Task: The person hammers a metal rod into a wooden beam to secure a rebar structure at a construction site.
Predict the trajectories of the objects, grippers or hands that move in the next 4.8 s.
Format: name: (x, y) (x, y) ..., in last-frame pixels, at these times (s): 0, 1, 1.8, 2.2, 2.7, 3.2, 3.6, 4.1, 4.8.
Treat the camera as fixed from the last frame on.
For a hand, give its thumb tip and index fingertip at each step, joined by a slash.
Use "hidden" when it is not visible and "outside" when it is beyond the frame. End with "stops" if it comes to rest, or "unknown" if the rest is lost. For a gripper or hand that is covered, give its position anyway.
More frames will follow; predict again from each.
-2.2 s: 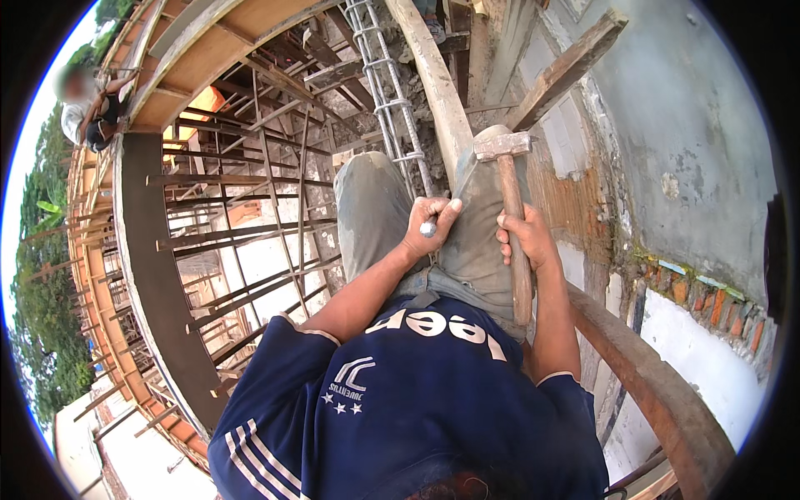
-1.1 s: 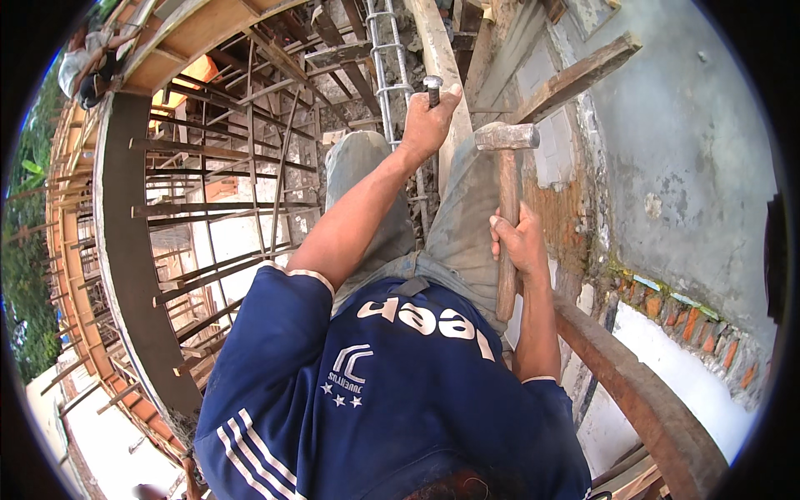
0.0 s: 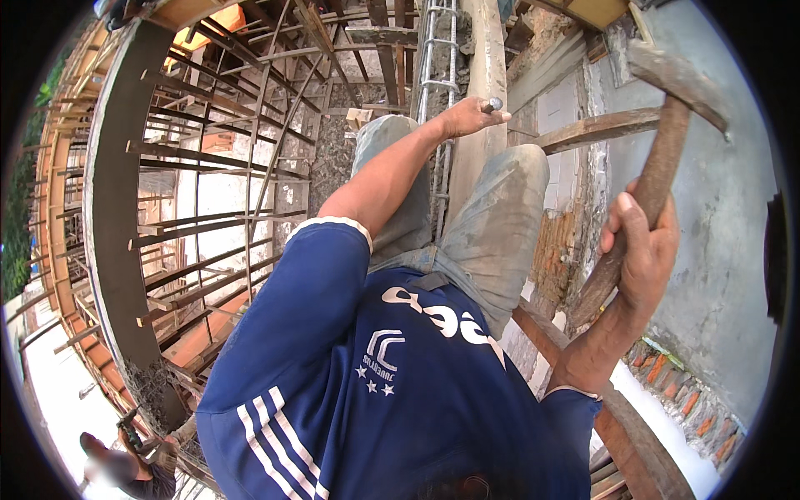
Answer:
wooden-handled club hammer: (658, 175) (551, 185) (569, 202) (749, 245) (582, 171) (624, 117) (538, 206) (544, 186) (562, 138)
steel chisel rod: (489, 106) (497, 30) (528, 67) (524, 93) (517, 98) (510, 87) (488, 86) (490, 41) (498, 78)
left hand: (511, 123)/(493, 128) (508, 32)/(502, 50) (546, 65)/(533, 82) (545, 96)/(526, 109) (537, 108)/(530, 110) (532, 95)/(520, 102) (506, 92)/(489, 104) (505, 46)/(493, 63) (512, 87)/(498, 97)
right hand: (633, 195)/(630, 194) (539, 203)/(541, 207) (560, 218)/(561, 221) (730, 233)/(726, 221) (581, 185)/(586, 179) (611, 128)/(622, 125) (521, 222)/(526, 223) (532, 201)/(537, 203) (547, 154)/(551, 156)

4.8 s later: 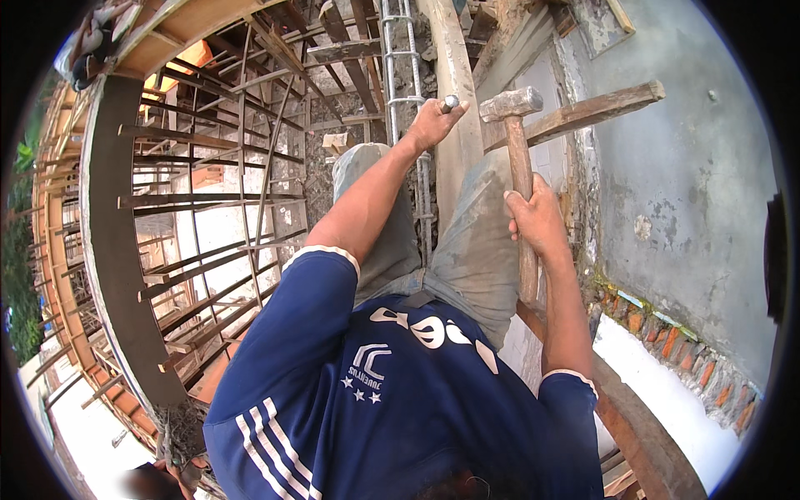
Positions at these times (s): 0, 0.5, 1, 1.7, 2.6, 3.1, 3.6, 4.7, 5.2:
wooden-handled club hammer: (521, 172) (533, 189) (536, 222) (527, 241) (534, 247) (496, 278) hidden (524, 189) (517, 191)
steel chisel rod: (448, 106) (468, 47) (495, 170) (457, 134) (435, 139) (447, 165) (459, 158) hidden (459, 86)
left hand: (463, 113)/(451, 128) (484, 28)/(479, 48) (521, 150)/(498, 168) (488, 120)/(471, 148) (462, 144)/(451, 151) (473, 174)/(455, 184) (484, 166)/(472, 171) (444, 27)/(441, 29) (483, 79)/(470, 97)
right hand: (505, 196)/(511, 194) (525, 204)/(527, 207) (526, 232)/(526, 232) (515, 255)/(519, 253) (523, 285)/(537, 263) (529, 287)/(537, 267) unknown

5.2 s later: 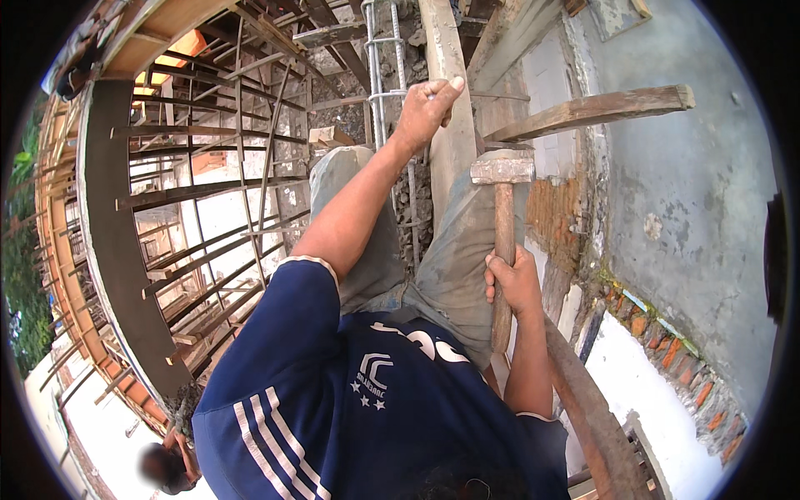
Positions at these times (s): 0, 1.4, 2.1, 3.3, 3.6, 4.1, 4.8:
wooden-handled club hammer: (504, 231) (469, 299) (500, 291) outside (480, 299) (498, 316) (576, 392)
steel chisel rod: (431, 95) (396, 237) hidden (469, 194) (418, 208) (418, 198) (443, 194)
left hand: (463, 84)/(446, 108) (412, 238)/(399, 249) (442, 200)/(427, 218) (488, 198)/(460, 209) (447, 213)/(429, 224) (445, 185)/(430, 213) (469, 198)/(444, 216)
right hand: (489, 258)/(492, 261) (453, 315)/(458, 312) (485, 306)/(491, 307) (607, 474)/(622, 458) (475, 327)/(489, 319) (482, 337)/(492, 333) (533, 410)/(546, 395)

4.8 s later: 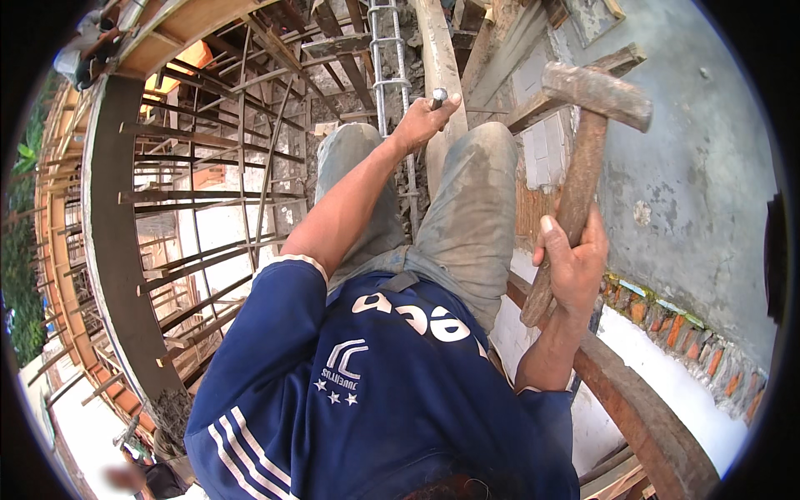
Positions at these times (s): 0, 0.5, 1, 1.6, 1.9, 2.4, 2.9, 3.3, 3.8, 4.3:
wooden-handled club hammer: (580, 187) (476, 180) (504, 219) (540, 211) (621, 190) (509, 209) (515, 204) (760, 302) (474, 187) hidden
steel chisel rod: (438, 101) (420, 128) (424, 125) (436, 131) (453, 120) (438, 84) (452, 85) (418, 99) (428, 111) (449, 99)
left hand: (458, 99)/(440, 123) (441, 117)/(437, 128) (445, 122)/(430, 145) (455, 125)/(437, 145) (472, 123)/(453, 136) (451, 82)/(445, 104) (474, 90)/(455, 107) (441, 103)/(425, 114) (448, 120)/(447, 121) (468, 107)/(446, 118)
right hand: (548, 220)/(555, 209) (479, 205)/(494, 195) (488, 245)/(497, 245) (519, 236)/(526, 228) (554, 195)/(569, 186) (494, 231)/(500, 232) (503, 227)/(507, 226) (737, 280)/(749, 236) (476, 207)/(494, 205) unknown

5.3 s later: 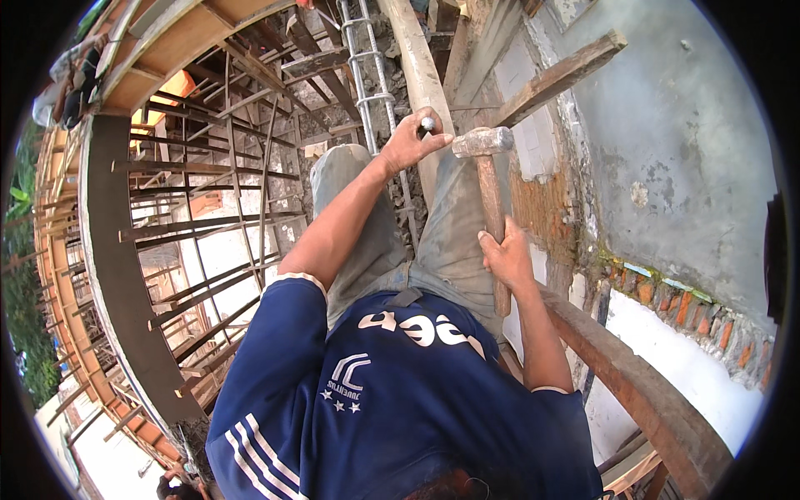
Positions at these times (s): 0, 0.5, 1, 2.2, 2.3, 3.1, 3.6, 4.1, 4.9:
wooden-handled club hammer: (490, 204) (497, 156) (482, 135) (515, 194) (515, 194) (692, 255) (449, 190) (747, 268) (512, 198)
steel chisel rod: (425, 127) (409, 4) hidden (426, 105) (427, 107) (402, 123) (388, 131) (386, 131) (435, 125)
left hand: (450, 135)/(438, 130) outside/(414, 5) outside (447, 83)/(444, 116) (449, 86)/(445, 119) (430, 120)/(419, 138) (416, 131)/(404, 140) (417, 138)/(386, 149) (461, 109)/(448, 134)
right hand: (483, 231)/(490, 229) (490, 173)/(494, 178) (476, 151)/(479, 156) (504, 210)/(505, 211) (504, 211)/(505, 213) (640, 279)/(657, 221) (442, 209)/(460, 178) unknown

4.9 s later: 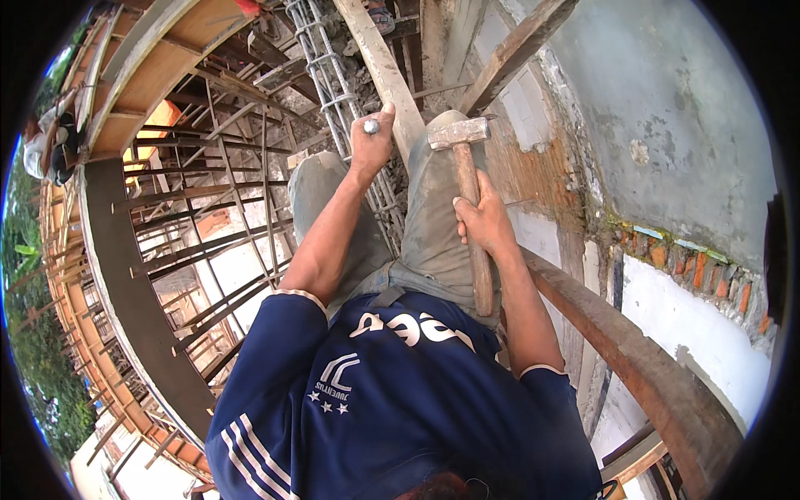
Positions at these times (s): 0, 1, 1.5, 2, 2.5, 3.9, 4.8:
wooden-handled club hammer: (469, 191) (457, 205) (451, 213) (399, 235) (464, 237) (436, 228) (457, 182)
steel chisel rod: (371, 127) (332, 132) (370, 139) (384, 149) (340, 143) (322, 115) (366, 57)
left hand: (395, 104)/(388, 133) (355, 113)/(352, 141) (396, 139)/(372, 154) (402, 153)/(393, 161) (367, 136)/(353, 161) (343, 108)/(342, 131) (387, 67)/(377, 93)
right hand: (457, 200)/(465, 176) (444, 211)/(450, 192) (436, 225)/(451, 176) (419, 256)/(431, 202) (445, 266)/(476, 183) (423, 255)/(444, 191) (447, 197)/(456, 141)

